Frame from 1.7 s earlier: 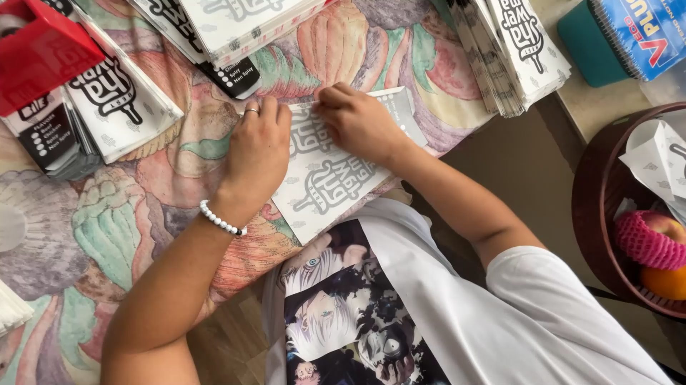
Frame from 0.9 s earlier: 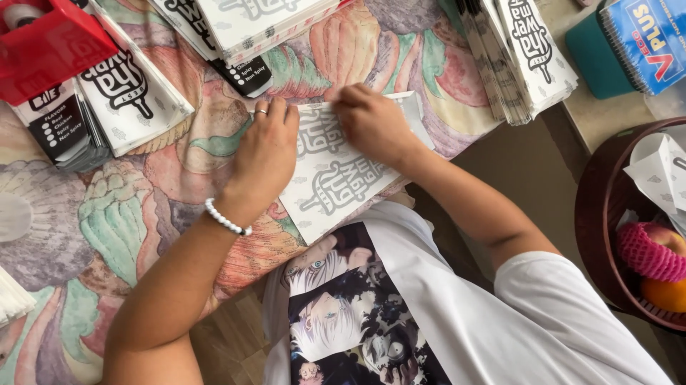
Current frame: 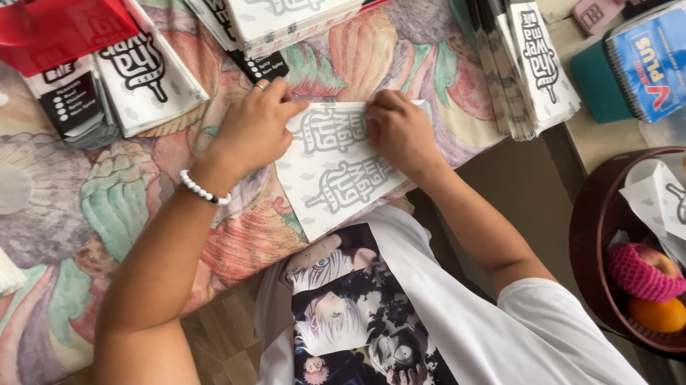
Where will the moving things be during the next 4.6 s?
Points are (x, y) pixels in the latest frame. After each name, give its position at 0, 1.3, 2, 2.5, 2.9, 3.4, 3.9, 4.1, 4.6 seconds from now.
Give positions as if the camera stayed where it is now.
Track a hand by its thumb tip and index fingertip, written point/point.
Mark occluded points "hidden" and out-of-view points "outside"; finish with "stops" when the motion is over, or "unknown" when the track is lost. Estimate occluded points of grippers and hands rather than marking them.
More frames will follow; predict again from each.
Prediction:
printed shawarma paper wrapper: (348, 158) (359, 159) (378, 142) (399, 75) (403, 51) (370, 106) (364, 99) (372, 97) (382, 103)
left hand: (280, 131)/(299, 112) (346, 117)/(336, 100) (361, 116)/(355, 109) (335, 97)/(334, 92) (338, 116)/(339, 125) (305, 107)/(287, 77) (290, 105)/(288, 102) (290, 104)/(292, 103) (311, 151)/(314, 154)
right hand: (371, 119)/(368, 118) (418, 113)/(406, 105) (478, 99)/(487, 43) (418, 113)/(428, 86) (420, 86)/(425, 86) (387, 67)/(387, 65) (360, 91)/(362, 82) (353, 170)/(349, 164) (352, 170)/(344, 158)

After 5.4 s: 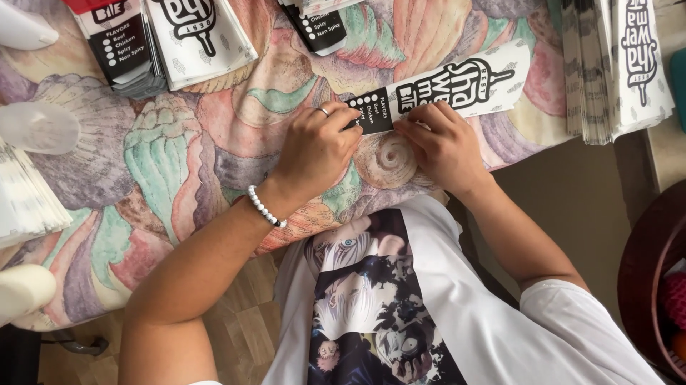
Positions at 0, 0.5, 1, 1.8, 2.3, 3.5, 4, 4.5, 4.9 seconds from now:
left hand: (358, 131)/(358, 133) (356, 129)/(360, 130) (360, 130)/(360, 132) (360, 132)/(367, 129) (361, 133)/(373, 131) (361, 129)/(372, 128) (363, 132)/(376, 127) (353, 133)/(375, 118) (356, 130)/(385, 121)
right hand: (402, 124)/(400, 124) (408, 126)/(405, 126) (441, 121)/(436, 121) (402, 125)/(399, 126) (404, 125)/(398, 125) (477, 114)/(469, 115) (384, 101)/(379, 101) (454, 64)/(436, 68) (504, 43)/(490, 29)

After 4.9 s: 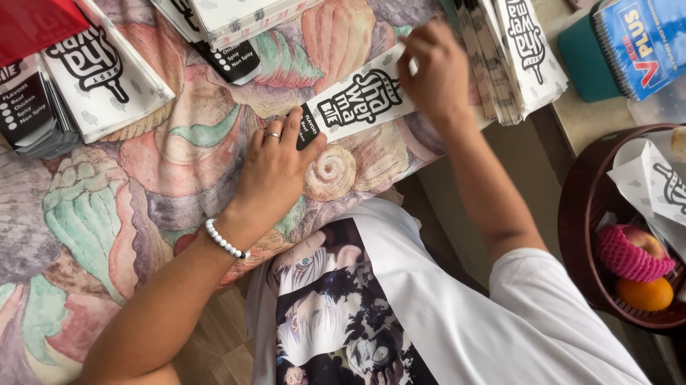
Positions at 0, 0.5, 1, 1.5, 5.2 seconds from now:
left hand: (291, 150)/(318, 137) (307, 157)/(336, 139) (279, 152)/(298, 136) (283, 152)/(299, 132) (290, 158)/(323, 140)
right hand: (411, 49)/(395, 39) (405, 131)/(386, 123) (426, 122)/(409, 117) (387, 117)/(374, 103) (548, 31)/outside

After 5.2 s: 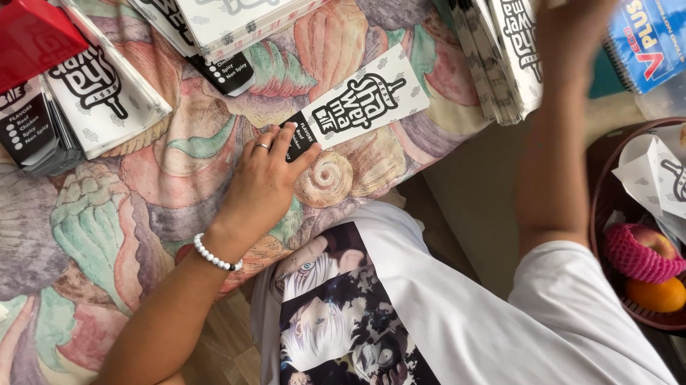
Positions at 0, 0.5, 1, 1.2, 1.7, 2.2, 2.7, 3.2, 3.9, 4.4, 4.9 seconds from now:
printed shawarma paper wrapper: (356, 106) (356, 97) (346, 105) (354, 102) (352, 104) (360, 95) (349, 105) (349, 104) (353, 106) (345, 96) (350, 104)
left hand: (282, 166)/(315, 147) (276, 163)/(315, 147) (278, 166)/(323, 143) (295, 166)/(321, 149) (286, 157)/(306, 149) (288, 156)/(307, 152) (279, 161)/(323, 134) (291, 154)/(314, 139) (287, 159)/(299, 159) (286, 155)/(298, 152) (307, 136)/(296, 124)
right hand: (542, 27)/outside (317, 118)/(302, 105) (397, 96)/(370, 80) (348, 150)/(338, 142) (393, 131)/(395, 123) (315, 124)/(299, 116) (377, 83)/(370, 78) (408, 121)/(394, 122) (423, 117)/(411, 117) (300, 127)/(284, 111) (391, 67)/(374, 61)

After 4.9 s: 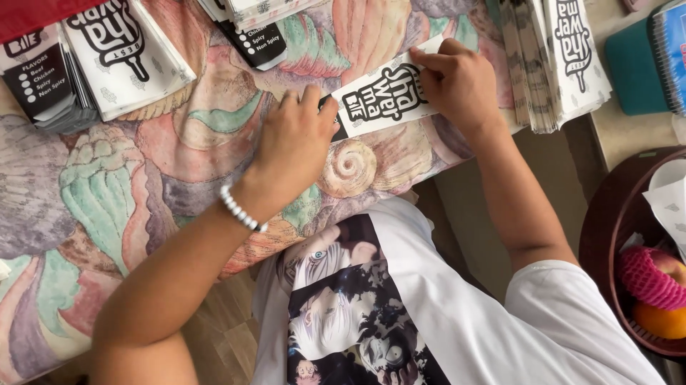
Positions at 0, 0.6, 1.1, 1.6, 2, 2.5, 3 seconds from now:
printed shawarma paper wrapper: (384, 97) (387, 84) (364, 43) (404, 107) (574, 47) (555, 40) (555, 40)
left hand: (334, 126)/(324, 111) (367, 87)/(359, 87) (300, 42)/(292, 44) (352, 104)/(297, 120) (264, 12)/outside outside outside
right hand: (429, 62)/(412, 53) (377, 92)/(390, 59) (546, 52)/(548, 54) (412, 111)/(418, 103) outside/(614, 24) (361, 7)/outside outside

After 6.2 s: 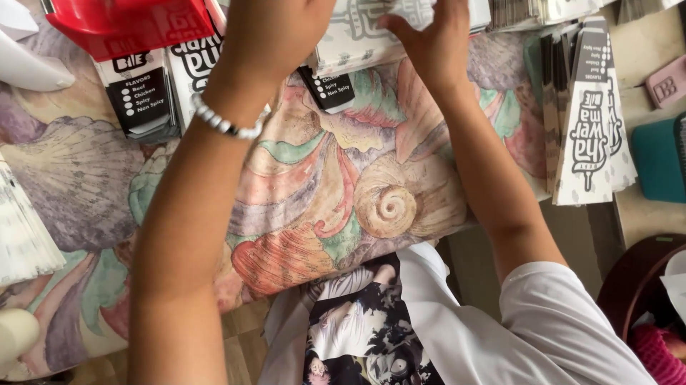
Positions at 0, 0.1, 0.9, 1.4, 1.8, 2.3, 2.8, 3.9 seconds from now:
printed shawarma paper wrapper: (381, 24) (382, 32) (379, 99) (384, 101) (381, 124) (392, 115) (386, 110) (371, 202)
right hand: (384, 20)/outside (399, 65)/(422, 21) (483, 100)/(498, 58) (460, 114)/(469, 83) (452, 112)/(462, 88) (454, 114)/(460, 114) (463, 84)/(477, 53) (365, 142)/(367, 143)

